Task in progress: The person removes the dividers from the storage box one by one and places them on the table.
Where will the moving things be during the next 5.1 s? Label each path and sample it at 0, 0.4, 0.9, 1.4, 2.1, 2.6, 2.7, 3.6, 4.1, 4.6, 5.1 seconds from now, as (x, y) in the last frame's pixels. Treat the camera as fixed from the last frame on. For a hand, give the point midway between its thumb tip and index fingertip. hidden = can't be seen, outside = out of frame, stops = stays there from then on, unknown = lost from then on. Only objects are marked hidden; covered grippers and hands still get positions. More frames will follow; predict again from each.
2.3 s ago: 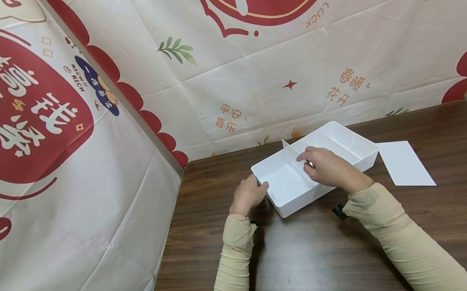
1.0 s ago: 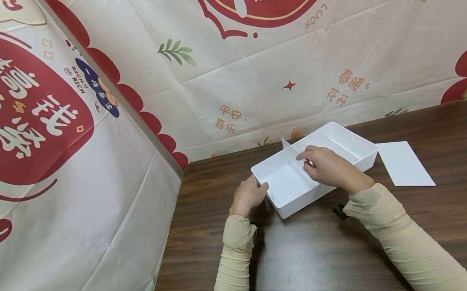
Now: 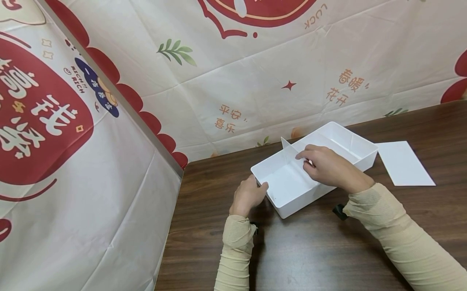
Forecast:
white plastic divider: (298, 162) (298, 162) (298, 161) (298, 161) (298, 159) (299, 157) (299, 157) (303, 155) (306, 153) (307, 149) (308, 148)
right hand: (307, 161) (308, 161) (308, 160) (309, 159) (309, 156) (310, 154) (310, 154) (314, 154) (318, 152) (320, 148) (321, 147)

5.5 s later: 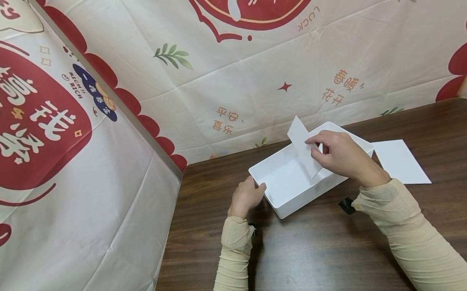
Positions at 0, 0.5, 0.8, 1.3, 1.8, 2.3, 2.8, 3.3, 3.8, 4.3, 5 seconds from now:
white plastic divider: (304, 146) (307, 144) (310, 144) (315, 141) (320, 139) (327, 136) (349, 132) (386, 126) (411, 123) (422, 126) (434, 132)
right hand: (318, 146) (321, 144) (322, 143) (326, 140) (332, 138) (341, 135) (366, 133) (404, 127) (430, 122) (443, 122) (454, 126)

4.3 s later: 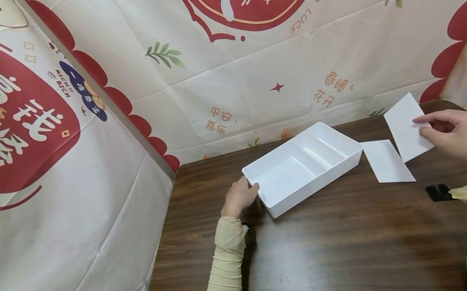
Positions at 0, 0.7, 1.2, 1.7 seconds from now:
white plastic divider: (409, 127) (419, 133) (424, 135) (429, 136)
right hand: (428, 124) (438, 127) unknown

